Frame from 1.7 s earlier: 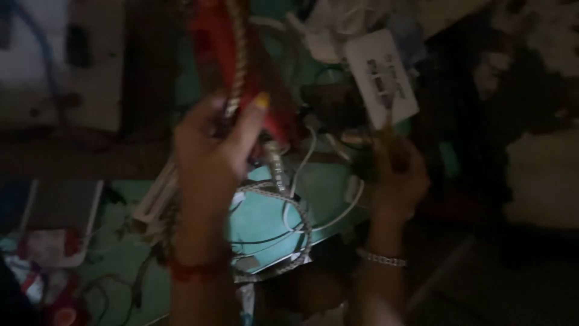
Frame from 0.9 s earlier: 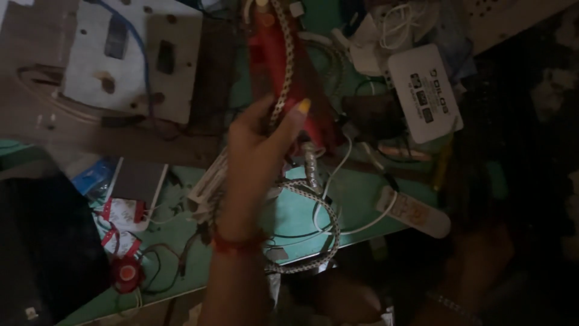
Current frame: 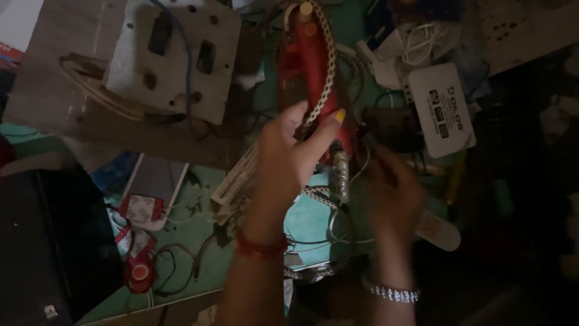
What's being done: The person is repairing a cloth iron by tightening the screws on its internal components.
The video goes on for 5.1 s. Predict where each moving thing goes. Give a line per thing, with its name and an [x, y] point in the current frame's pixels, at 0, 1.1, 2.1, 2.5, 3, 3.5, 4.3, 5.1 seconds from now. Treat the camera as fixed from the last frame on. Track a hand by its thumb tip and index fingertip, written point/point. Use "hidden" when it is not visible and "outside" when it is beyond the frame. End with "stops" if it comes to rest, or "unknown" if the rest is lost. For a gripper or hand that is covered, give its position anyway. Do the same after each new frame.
red clothes iron with braided cord: [312, 83] [301, 82] [329, 90] stops
long screwdriver with dark red handle: hidden [464, 179] [374, 179] [431, 190] hidden hidden hidden [434, 173]
left hand: [336, 118]/[335, 116] [299, 114]/[300, 98] [283, 176]/[282, 134] [329, 279]/[333, 200] [492, 207]/[462, 170] [332, 164]/[310, 147] outside [370, 96]/[354, 96]
right hand: [375, 164]/[378, 146] [485, 203]/[469, 175] [340, 199]/[340, 195] [391, 200]/[387, 183] unknown

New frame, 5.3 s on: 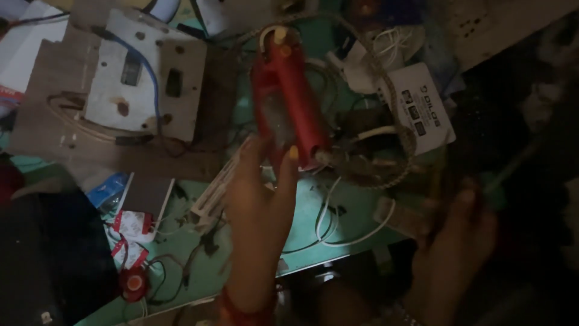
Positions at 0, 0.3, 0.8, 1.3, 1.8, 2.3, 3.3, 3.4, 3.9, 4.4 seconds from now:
long screwdriver with dark red handle: [484, 195] [436, 180] [363, 244] [360, 232] [360, 232] [360, 233] [358, 232] [359, 233] [347, 239] [340, 252]
left hand: [294, 154]/[276, 140] [303, 162]/[284, 143] [326, 141]/[310, 118] [323, 128]/[311, 111] [322, 128]/[313, 115] [323, 128]/[313, 115] [322, 129]/[317, 116] [323, 128]/[318, 116] [321, 129]/[318, 117] [331, 128]/[325, 122]
right hand: [456, 189]/[456, 187] [430, 178]/[435, 165] [374, 259]/[368, 245] [366, 237]/[360, 231] [370, 238]/[361, 229] [370, 236]/[359, 231] [369, 237]/[352, 234] [368, 238]/[349, 235] [361, 252]/[339, 243] [350, 269]/[340, 235]

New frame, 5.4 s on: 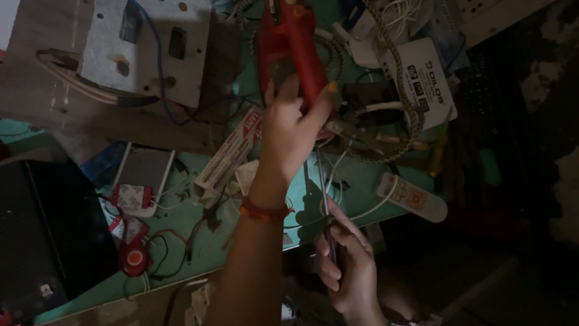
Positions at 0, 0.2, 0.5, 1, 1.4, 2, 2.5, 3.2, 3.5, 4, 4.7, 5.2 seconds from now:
left hand: [328, 92]/[321, 86] [326, 89]/[315, 78] [330, 92]/[318, 75] [329, 92]/[317, 90] [327, 92]/[316, 89] [327, 93]/[314, 91] [326, 95]/[312, 89] [322, 107]/[321, 103] [321, 100]/[313, 93] [325, 95]/[317, 91] [324, 86]/[306, 61] [322, 85]/[322, 86]
right hand: [338, 228]/[328, 200] [339, 229]/[328, 202] [339, 229]/[327, 202] [340, 230]/[327, 201] [344, 227]/[326, 204] [345, 226]/[319, 209] [344, 226]/[317, 209] [349, 215]/[328, 216] [351, 213]/[328, 216] [342, 214]/[318, 213] [350, 219]/[323, 206] [348, 222]/[336, 235]

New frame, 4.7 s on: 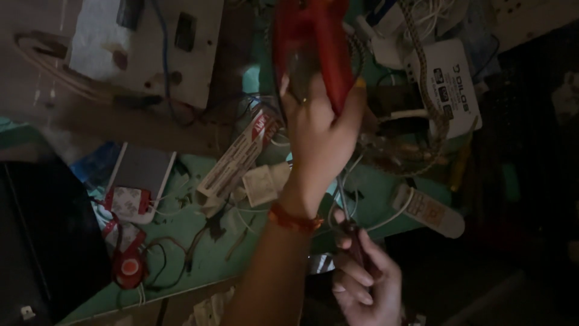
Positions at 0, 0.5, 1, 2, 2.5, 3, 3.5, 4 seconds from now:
red clothes iron with braided cord: [312, 51] [312, 52] [311, 56] [308, 58] [310, 62] stops
left hand: [358, 87]/[340, 57] [355, 85]/[352, 85] [354, 86]/[354, 82] [343, 91]/[346, 97] [349, 86]/[354, 98] [348, 94]/[357, 91] [346, 95]/[350, 93] [344, 102]/[349, 87]
right hand: [368, 231]/[340, 215] [365, 234]/[354, 248] [366, 233]/[339, 228] [333, 237]/[340, 222] [368, 234]/[346, 233] [357, 240]/[340, 242] [361, 238]/[335, 230] [344, 237]/[333, 245]

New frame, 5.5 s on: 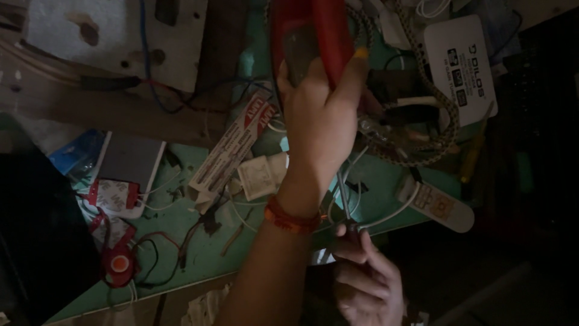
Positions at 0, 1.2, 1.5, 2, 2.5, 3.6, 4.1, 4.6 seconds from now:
red clothes iron with braided cord: [312, 38] [313, 37] [305, 28] [315, 22] [327, 19] [333, 20] [329, 6] [328, 20]
left hand: [353, 77]/[361, 64] [359, 64]/[363, 65] [358, 55]/[357, 68] [365, 58]/[363, 53] [370, 48]/[366, 58] [378, 52]/[372, 56] [380, 48]/[366, 24] [375, 56]/[361, 38]
right hand: [366, 232]/[341, 228] [360, 227]/[355, 212] [370, 236]/[351, 219] [367, 239]/[346, 220] [363, 240]/[344, 222] [356, 247]/[338, 229] [358, 239]/[340, 223] [355, 241]/[338, 227]

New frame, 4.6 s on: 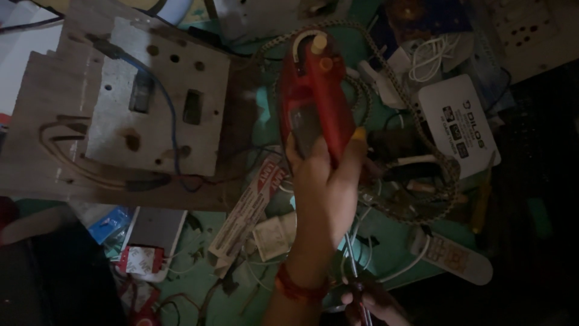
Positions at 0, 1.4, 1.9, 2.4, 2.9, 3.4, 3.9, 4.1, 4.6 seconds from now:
red clothes iron with braided cord: [318, 109] [319, 105] [322, 106] [320, 106] [324, 106] [321, 105] [322, 104] [325, 107] [318, 97]
left hand: [359, 139]/[349, 119] [361, 136]/[365, 156] [360, 135]/[361, 147] [354, 139]/[350, 145] [357, 141]/[357, 148] [353, 132]/[355, 154] [353, 136]/[356, 146] [360, 134]/[358, 121] [349, 121]/[344, 101]

